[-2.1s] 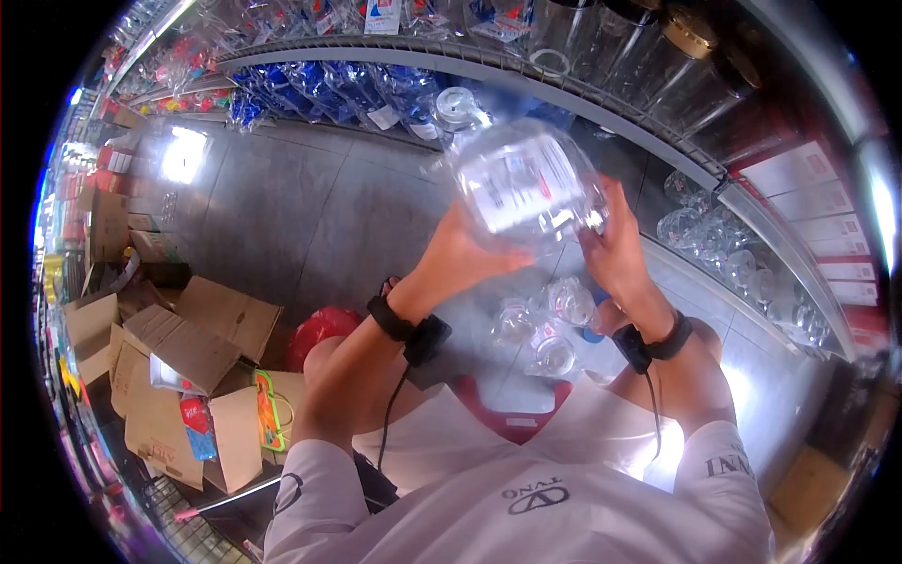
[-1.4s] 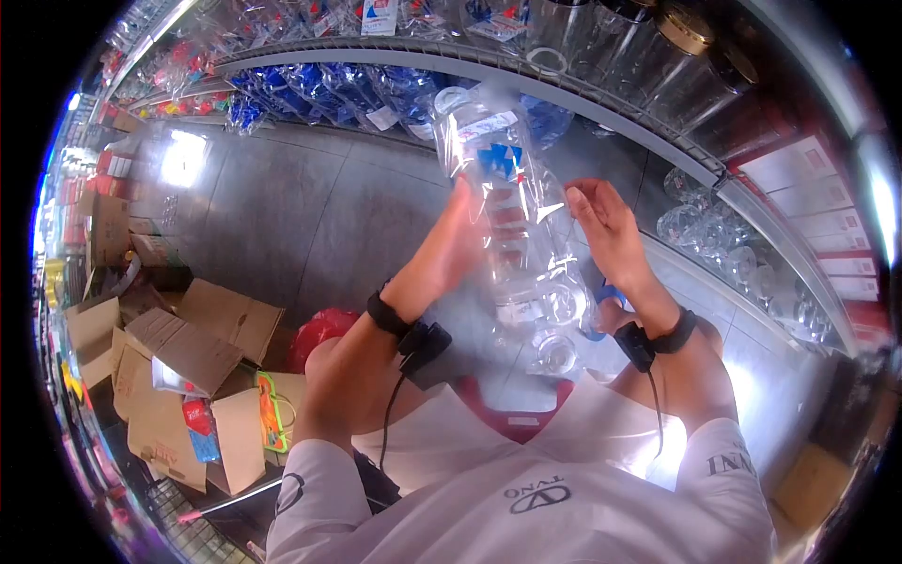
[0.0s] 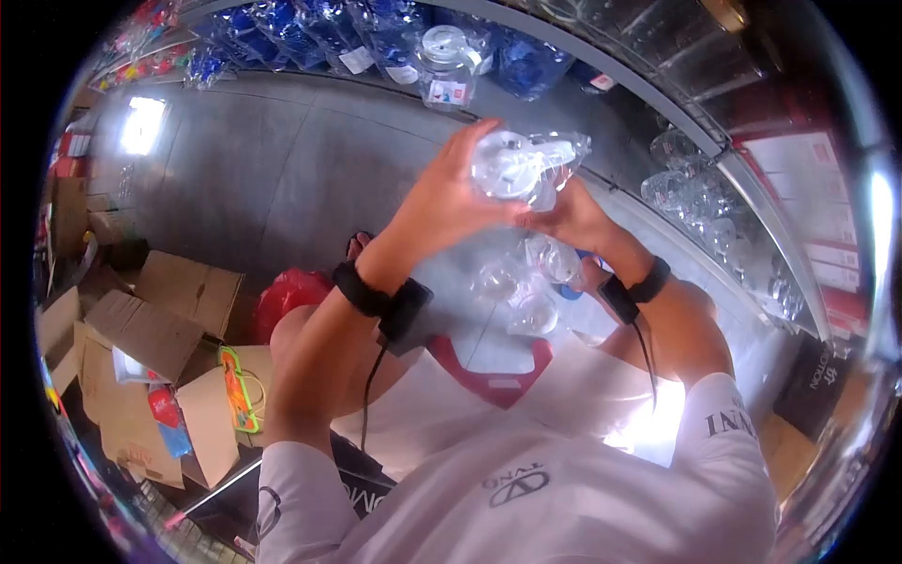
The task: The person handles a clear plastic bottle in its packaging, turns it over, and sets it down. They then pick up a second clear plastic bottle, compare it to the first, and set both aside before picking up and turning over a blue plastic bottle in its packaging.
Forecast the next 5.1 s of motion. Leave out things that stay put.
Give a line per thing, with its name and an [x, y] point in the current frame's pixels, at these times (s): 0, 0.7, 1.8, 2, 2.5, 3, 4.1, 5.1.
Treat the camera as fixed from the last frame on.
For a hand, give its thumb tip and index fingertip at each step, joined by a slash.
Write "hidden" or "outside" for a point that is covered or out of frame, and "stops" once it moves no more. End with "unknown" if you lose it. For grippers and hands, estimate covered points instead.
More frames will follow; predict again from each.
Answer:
clear plastic bottle in wrapper: [524, 169] [553, 189] [486, 254] [485, 265] [435, 287] hidden hidden hidden
clear plastic bottle in wrapper: [448, 66] [448, 66] [448, 66] [448, 66] [448, 66] [448, 66] [479, 121] [491, 159]
left hand: [518, 206]/[498, 126] [513, 217]/[511, 158] [446, 234]/[433, 197] [436, 234]/[419, 203] [395, 240]/[387, 209] [389, 245]/[383, 216] [414, 204]/[345, 119] [485, 171]/[467, 122]
right hand: [516, 221]/[520, 156] [530, 229]/[525, 154] [520, 239]/[507, 214] [517, 244]/[504, 220] [476, 213]/[487, 162] [457, 74]/[480, 31] [437, 150]/[471, 81] [515, 243]/[519, 166]

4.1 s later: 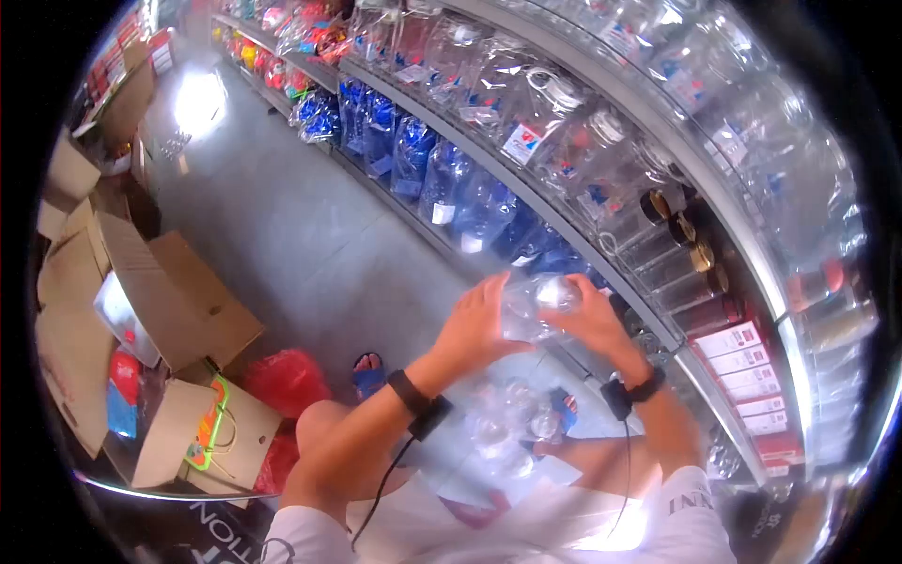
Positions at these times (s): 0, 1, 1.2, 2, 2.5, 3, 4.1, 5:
clear plastic bottle in wrapper: [536, 305] [532, 333] [535, 338] [537, 342] [541, 342] [539, 345] [534, 356] [527, 364]
left hand: [525, 342]/[506, 275] [566, 336]/[552, 305] [566, 342]/[548, 309] [578, 366]/[561, 301] [576, 364]/[566, 302] [571, 368]/[568, 311] [563, 322]/[564, 322] [557, 318]/[556, 310]
right hand: [543, 317]/[565, 283] [570, 380]/[571, 339] [563, 379]/[566, 345] [549, 389]/[572, 348] [549, 390]/[574, 347] [628, 347]/[627, 325] [619, 340]/[620, 336] [594, 343]/[584, 341]

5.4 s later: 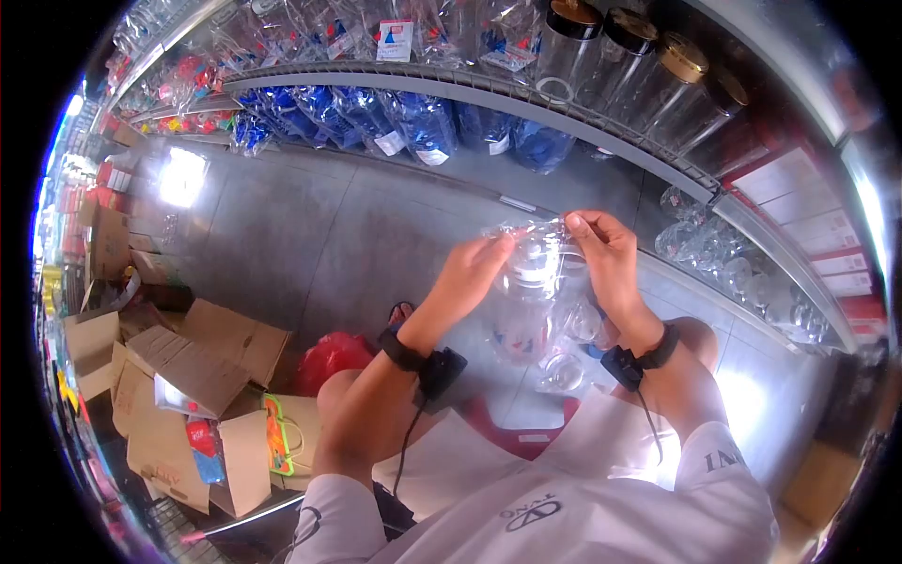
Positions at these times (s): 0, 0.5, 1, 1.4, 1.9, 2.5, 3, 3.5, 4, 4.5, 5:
clear plastic bottle in wrapper: [530, 289] [508, 264] [523, 265] [505, 259] [538, 275] [535, 293] [522, 295] [543, 293] [530, 288] stops
left hand: [511, 245]/[520, 239] [437, 200]/[457, 210] [486, 230]/[501, 225] [510, 244]/[491, 223] [497, 239]/[501, 226] [505, 247]/[498, 218] [484, 228]/[495, 218] [521, 252]/[503, 209] [491, 232]/[494, 225] [508, 236]/[510, 219] [498, 237]/[513, 238]
right hand: [576, 217]/[568, 213] [538, 246]/[526, 249] [565, 224]/[548, 240] [554, 229]/[536, 229] [579, 226]/[572, 232] [552, 246]/[537, 238] [577, 228]/[567, 202] [595, 214]/[568, 210] [576, 223]/[546, 215] [566, 232]/[555, 225] [564, 239]/[558, 230]

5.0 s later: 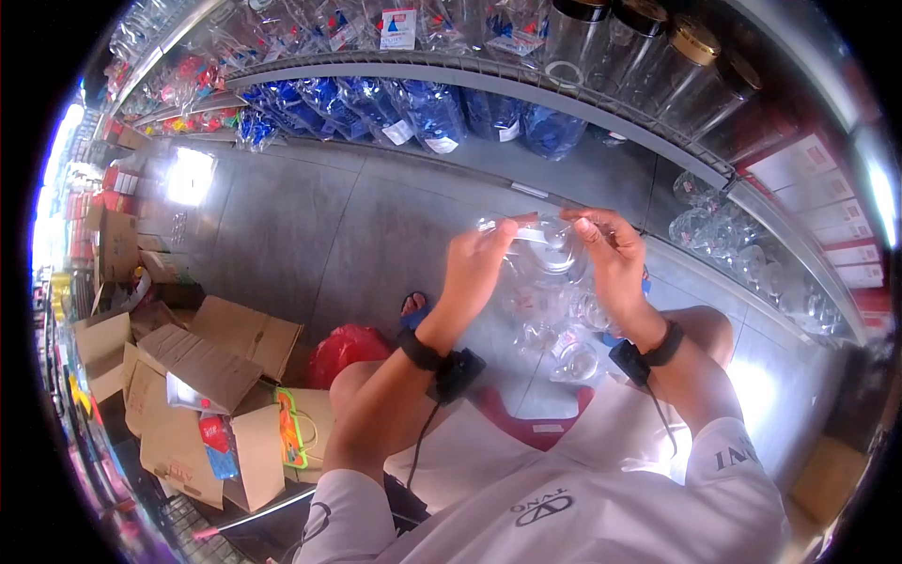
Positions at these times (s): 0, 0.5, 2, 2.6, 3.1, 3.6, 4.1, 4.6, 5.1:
clear plastic bottle in wrapper: [543, 271] [541, 303] [527, 213] [533, 245] [533, 230] [537, 241] [506, 233] [520, 264] [526, 286]
left hand: [511, 225]/[526, 225] [474, 208]/[506, 220] [484, 214]/[493, 205] [490, 223]/[499, 234] [488, 225]/[494, 230] [524, 266]/[511, 197] [482, 253]/[477, 211] [487, 289]/[476, 273] [481, 284]/[465, 272]
right hand: [578, 225]/[572, 217] [575, 217]/[562, 207] [576, 204]/[567, 207] [584, 208]/[579, 202] [585, 201]/[568, 194] [533, 291]/[524, 238] [503, 256]/[502, 221] [498, 277]/[506, 241] [519, 284]/[520, 268]

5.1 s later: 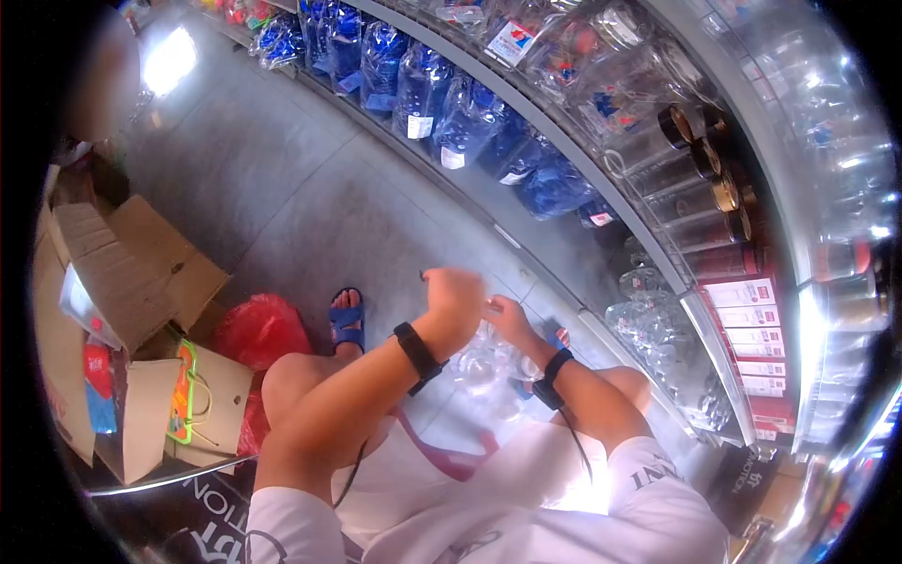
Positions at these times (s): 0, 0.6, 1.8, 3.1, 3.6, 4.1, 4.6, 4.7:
large blue plastic bottle in wrapper: [554, 188] [554, 188] [551, 189] [595, 229] [584, 266] [555, 271] [547, 310] [551, 317]
left hand: [472, 306]/[461, 290] [475, 303]/[465, 285] [482, 307]/[482, 289] [485, 313]/[474, 287] [497, 312]/[502, 269] [542, 321]/[554, 219] [560, 345]/[550, 297] [571, 342]/[555, 300]
right hand: [478, 317]/[481, 302] [485, 315]/[475, 285] [589, 161]/[601, 156] [617, 255]/[635, 260] [601, 301]/[633, 291] [604, 298]/[616, 267] [653, 279]/[612, 259] [658, 287]/[620, 266]

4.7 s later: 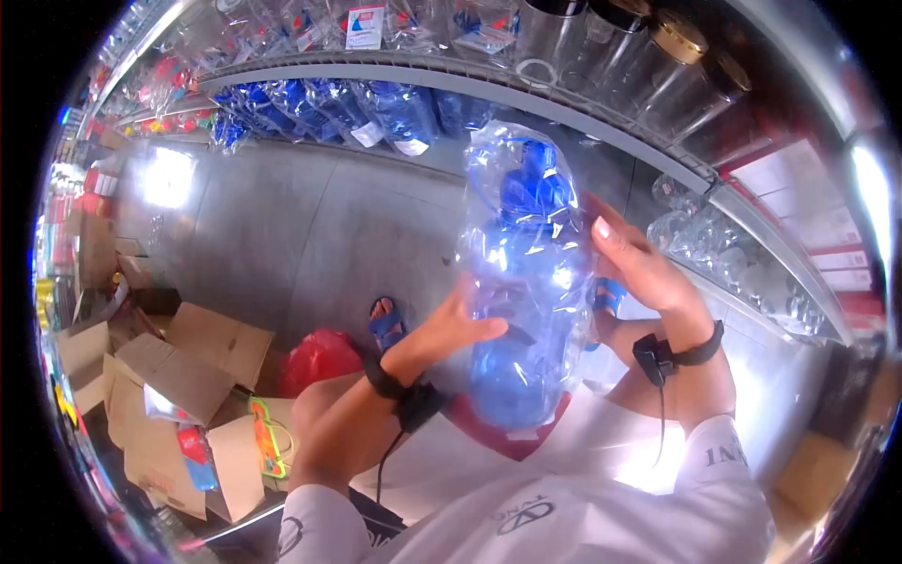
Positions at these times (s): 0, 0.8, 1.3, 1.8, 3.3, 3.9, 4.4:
large blue plastic bottle in wrapper: [526, 282] [553, 309] [548, 309] [542, 303] [548, 316] [478, 261] [467, 267]
left hand: [508, 324]/[508, 267] [529, 354]/[534, 281] [530, 353]/[529, 281] [523, 348]/[521, 276] [531, 359]/[538, 297] [418, 239]/[475, 222] [398, 244]/[464, 227]
right hand: [597, 218]/[569, 199] [611, 238]/[580, 175] [596, 218]/[587, 174] [592, 223]/[585, 172] [626, 168]/[600, 165] [547, 258]/[528, 229] [537, 292]/[524, 233]

